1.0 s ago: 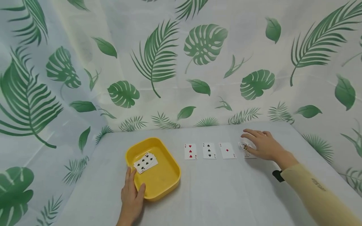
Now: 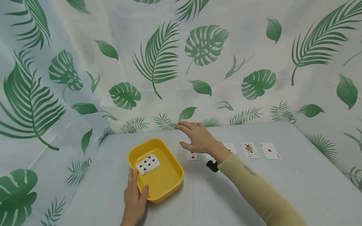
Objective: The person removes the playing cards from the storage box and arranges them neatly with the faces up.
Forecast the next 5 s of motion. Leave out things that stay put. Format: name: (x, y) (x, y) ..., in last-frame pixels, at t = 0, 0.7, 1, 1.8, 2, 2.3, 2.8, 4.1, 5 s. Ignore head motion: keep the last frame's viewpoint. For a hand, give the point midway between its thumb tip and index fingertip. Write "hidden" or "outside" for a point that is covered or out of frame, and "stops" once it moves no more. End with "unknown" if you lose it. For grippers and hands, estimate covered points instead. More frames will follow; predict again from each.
six of spades card: (148, 164) (148, 164) (148, 164) (145, 168) (145, 168) (143, 168) (141, 168) (143, 166) (146, 165)
right hand: (184, 135) (156, 143) (149, 145) (145, 154) (146, 155) (147, 160) (148, 165) (151, 164) (153, 162)

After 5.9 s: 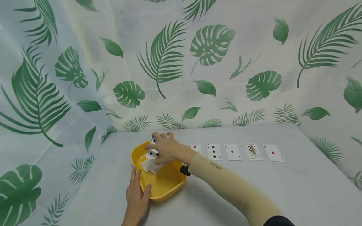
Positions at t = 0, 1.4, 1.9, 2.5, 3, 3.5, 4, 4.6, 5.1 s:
six of spades card: (153, 149) (199, 170) (200, 182) (200, 183) (199, 183) (197, 186) stops
right hand: (157, 155) (202, 177) (202, 187) (201, 188) (203, 187) (194, 162) (177, 152) (165, 153) (157, 153)

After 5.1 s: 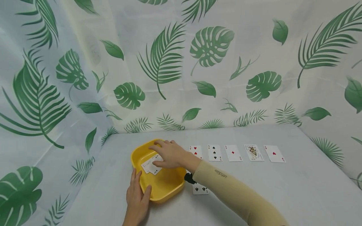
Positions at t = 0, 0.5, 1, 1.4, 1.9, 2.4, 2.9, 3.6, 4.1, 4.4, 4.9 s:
ace of clubs card: (156, 165) (156, 165) (154, 168) (152, 165) (151, 166) (151, 165) (150, 166) (150, 163) (151, 159) (157, 152) (180, 156)
right hand: (157, 154) (152, 154) (152, 157) (155, 164) (157, 165) (159, 164) (158, 164) (155, 164) (154, 161) (161, 158) (183, 160)

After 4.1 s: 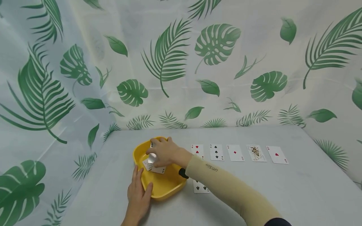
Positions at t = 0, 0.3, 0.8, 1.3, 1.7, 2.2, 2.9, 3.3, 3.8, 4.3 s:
ace of clubs card: (153, 157) (160, 150) (183, 155) (202, 158) (217, 171) (222, 180) (223, 181) (223, 177) stops
right hand: (156, 159) (163, 156) (186, 159) (205, 162) (218, 176) (221, 182) (220, 179) (217, 164) (203, 153) (183, 149)

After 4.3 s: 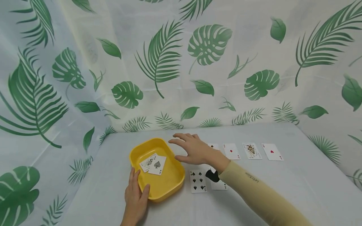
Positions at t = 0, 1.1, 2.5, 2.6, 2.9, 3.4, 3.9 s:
ace of spades card: (157, 165) (157, 165) (152, 167) (152, 167) (152, 167) (153, 167) (150, 165)
right hand: (178, 149) (151, 155) (155, 167) (155, 167) (157, 169) (157, 168) (154, 167)

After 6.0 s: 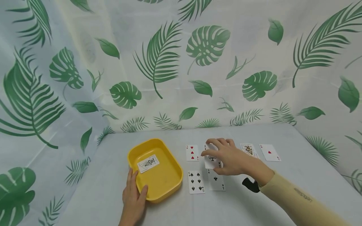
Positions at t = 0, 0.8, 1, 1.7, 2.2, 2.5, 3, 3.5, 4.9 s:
ace of spades card: (212, 157) (232, 173) (234, 176) (236, 179) stops
right hand: (213, 162) (233, 177) (235, 179) (236, 182) (234, 172) (229, 164) (213, 150) (191, 145) (144, 157)

